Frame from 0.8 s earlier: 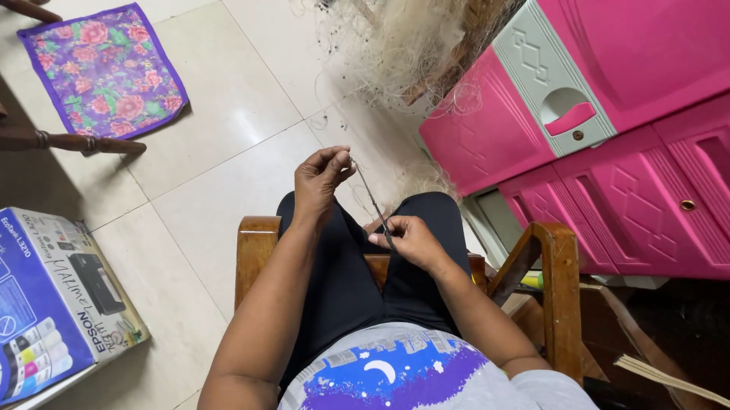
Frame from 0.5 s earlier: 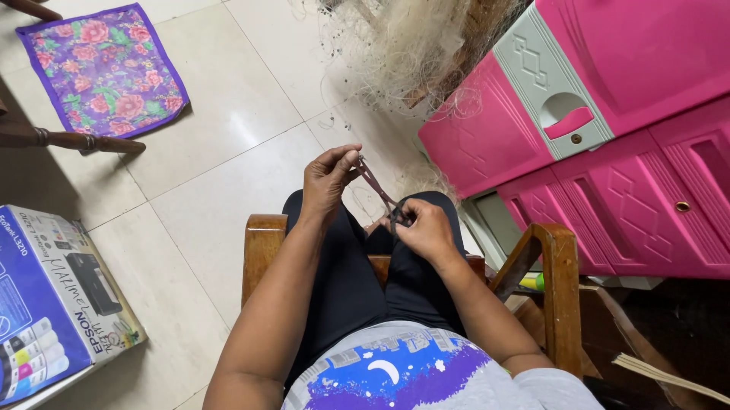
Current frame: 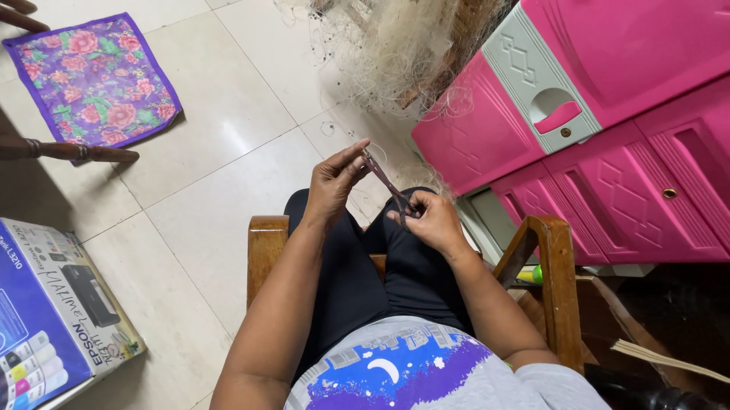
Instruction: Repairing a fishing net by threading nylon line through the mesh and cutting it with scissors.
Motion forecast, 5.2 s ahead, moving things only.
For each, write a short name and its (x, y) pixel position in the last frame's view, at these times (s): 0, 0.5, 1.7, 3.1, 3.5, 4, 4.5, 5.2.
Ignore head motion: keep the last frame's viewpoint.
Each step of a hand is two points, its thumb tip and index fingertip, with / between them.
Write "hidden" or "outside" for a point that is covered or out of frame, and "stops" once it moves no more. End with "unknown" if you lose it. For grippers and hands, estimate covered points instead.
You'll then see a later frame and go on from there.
dark metal scissors: (390, 188) (394, 185) (391, 191) (394, 193) (396, 205) (379, 214) (384, 212) (419, 202)
left hand: (367, 157)/(366, 139) (371, 165)/(365, 135) (350, 147)/(364, 137) (354, 150)/(371, 148) (350, 147)/(365, 145) (361, 151)/(338, 145) (367, 155)/(363, 155) (377, 168)/(370, 138)
right hand: (393, 218)/(409, 216) (397, 215)/(411, 215) (408, 222)/(414, 219) (392, 219)/(410, 219) (389, 245)/(404, 241) (387, 244)/(404, 241) (392, 241)/(408, 239) (416, 236)/(433, 229)

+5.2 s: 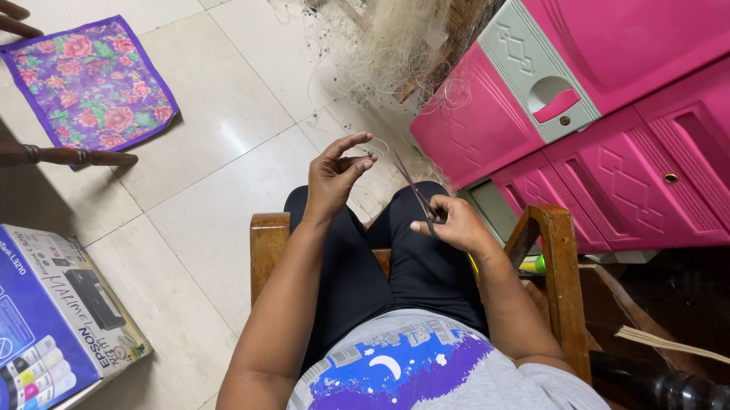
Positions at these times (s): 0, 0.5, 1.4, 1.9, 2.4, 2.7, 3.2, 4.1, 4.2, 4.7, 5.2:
dark metal scissors: (417, 195) (411, 199) (403, 189) (402, 187) (401, 186) (401, 185) (406, 188) (572, 243) (571, 244) stops
thin clear nylon line: (373, 151) (376, 153) (379, 154) (381, 160) (387, 153) (386, 152) (366, 153) (342, 142) (338, 142) (332, 151) (318, 152)
left hand: (373, 161)/(365, 132) (378, 166)/(375, 138) (382, 173)/(387, 146) (385, 179)/(392, 149) (384, 170)/(388, 135) (386, 171)/(385, 134) (371, 168)/(367, 129) (344, 154)/(335, 136) (340, 153)/(330, 137) (336, 162)/(332, 142) (308, 160)/(298, 142)
right hand: (415, 229)/(432, 222) (413, 232)/(431, 234) (407, 222)/(432, 226) (400, 217)/(424, 214) (394, 213)/(413, 218) (395, 211)/(416, 218) (414, 219)/(432, 221) (555, 267)/(586, 279) (552, 266)/(582, 279) (557, 279)/(563, 272) (567, 278)/(572, 259)

